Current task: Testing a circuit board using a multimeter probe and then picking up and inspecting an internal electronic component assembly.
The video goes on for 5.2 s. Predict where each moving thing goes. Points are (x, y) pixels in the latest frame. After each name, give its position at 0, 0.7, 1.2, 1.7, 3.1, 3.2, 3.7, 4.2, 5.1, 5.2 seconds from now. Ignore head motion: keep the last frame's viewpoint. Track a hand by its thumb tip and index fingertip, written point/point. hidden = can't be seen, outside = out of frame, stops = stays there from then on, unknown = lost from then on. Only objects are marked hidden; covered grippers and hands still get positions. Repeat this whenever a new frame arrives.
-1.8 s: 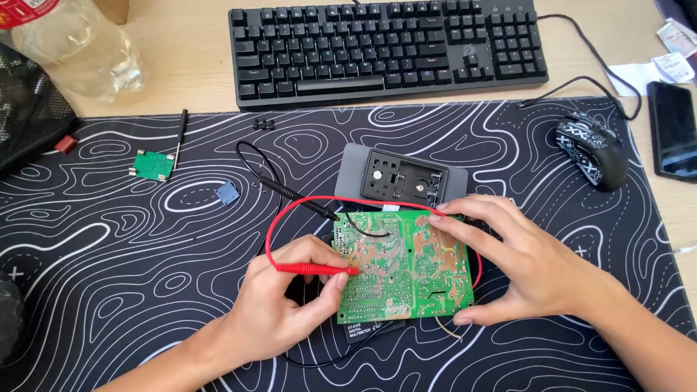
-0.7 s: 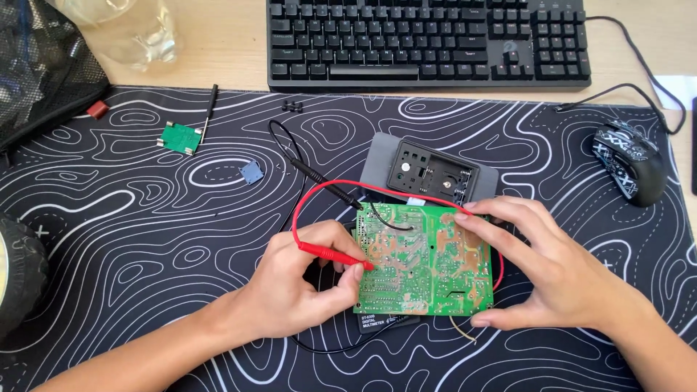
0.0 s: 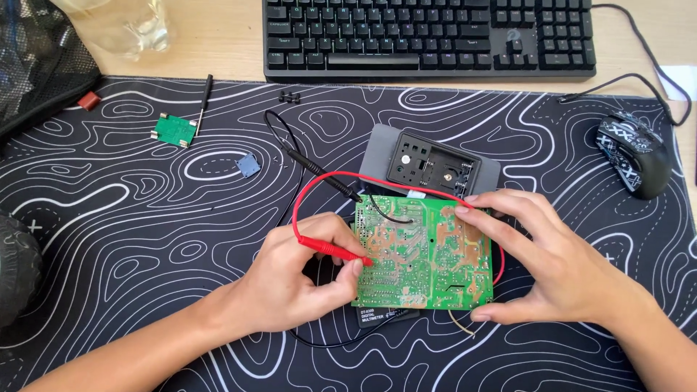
left hand: (361, 263)/(361, 260) (363, 259)/(365, 252) (368, 260)/(372, 251) (366, 259)/(368, 253) (365, 259)/(368, 251) (364, 259)/(367, 250) (365, 259)/(368, 251) (364, 260)/(364, 253) (361, 257)/(361, 253) (360, 255)/(358, 250)

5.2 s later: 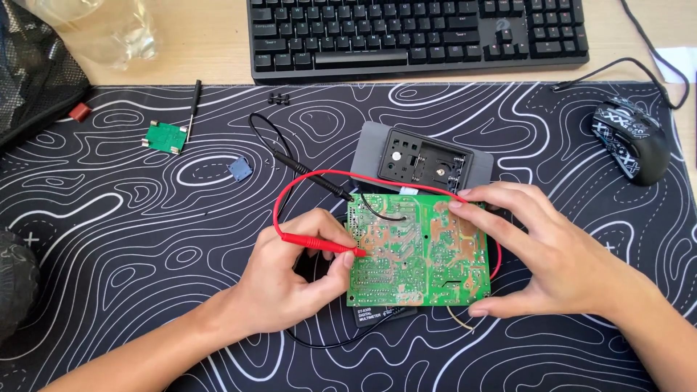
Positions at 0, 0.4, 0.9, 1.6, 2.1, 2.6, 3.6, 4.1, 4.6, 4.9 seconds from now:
right hand: (471, 317)/(459, 208) (472, 318)/(458, 208) (473, 318)/(459, 208) (472, 317)/(458, 209) (472, 316)/(458, 208) (472, 316)/(457, 208) (474, 318)/(457, 209) (476, 317)/(458, 210) (627, 142)/(645, 93) (633, 141)/(638, 103)

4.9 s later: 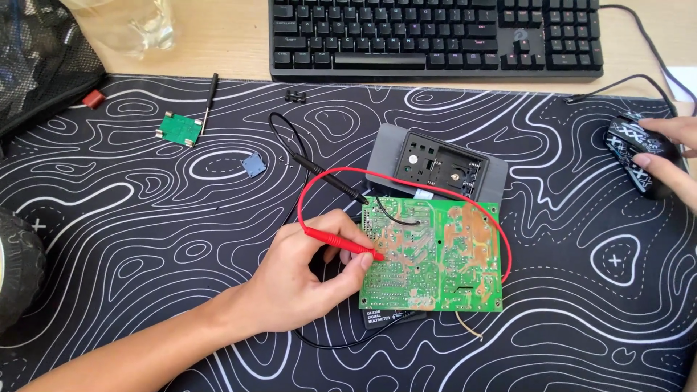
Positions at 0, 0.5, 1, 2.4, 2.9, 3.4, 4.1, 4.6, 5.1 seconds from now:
red multimeter probe: (342, 243) (342, 242) (344, 243) (347, 248) (345, 241) (357, 251) (341, 239) (348, 248) (341, 243)
left hand: (368, 257)/(371, 253) (368, 257)/(371, 253) (368, 258)/(372, 254) (372, 260)/(376, 255) (370, 251)/(377, 245) (378, 262)/(388, 248) (370, 248)/(376, 238) (374, 257)/(377, 245) (369, 253)/(372, 242)
right hand: (638, 155)/(645, 118) (634, 155)/(648, 124) (638, 153)/(634, 120) (623, 160)/(619, 129) (510, 302)/(496, 207) (504, 303)/(490, 203) (496, 324)/(486, 200) stops

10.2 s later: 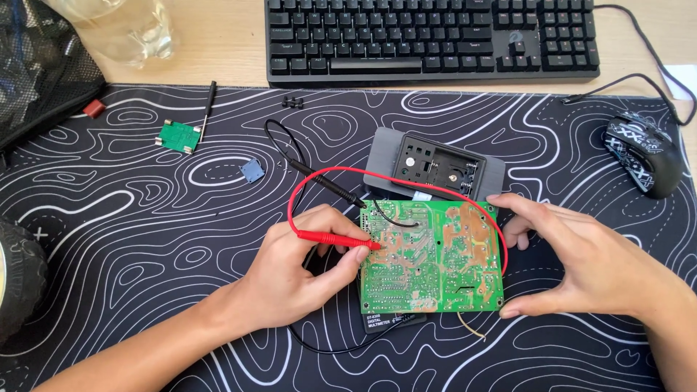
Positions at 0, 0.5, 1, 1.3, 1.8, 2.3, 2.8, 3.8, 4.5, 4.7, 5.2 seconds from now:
red multimeter probe: (338, 240) (341, 249) (337, 248) (346, 257) (347, 258) (345, 251) (340, 240) (338, 236) (321, 236) (321, 235) (327, 225)
left hand: (364, 249)/(367, 243) (367, 261)/(371, 254) (365, 260)/(363, 255) (371, 268)/(375, 261) (373, 269)/(377, 261) (370, 262)/(374, 258) (363, 248)/(369, 241) (362, 244)/(365, 239) (349, 247)/(349, 243) (349, 246)/(349, 242) (353, 239)/(355, 237)
right hand: (508, 322)/(495, 198) (509, 322)/(495, 198) (525, 312)/(501, 198) unknown

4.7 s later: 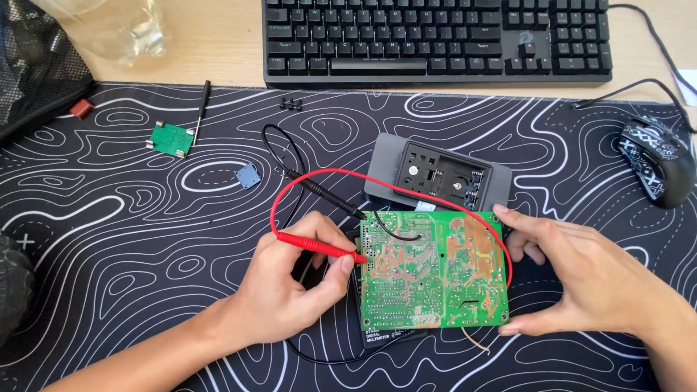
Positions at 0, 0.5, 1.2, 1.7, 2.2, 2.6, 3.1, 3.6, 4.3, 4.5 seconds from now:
red multimeter probe: (320, 247) (326, 237) (343, 257) (329, 242) (333, 247) (340, 255) (327, 246) (335, 252) (336, 252) (331, 249)
left hand: (349, 259)/(350, 255) (354, 252)/(355, 250) (370, 271)/(377, 260) (356, 254)/(357, 249) (359, 260)/(365, 254) (366, 268)/(374, 259) (357, 257)/(358, 255) (363, 263)/(367, 258) stops

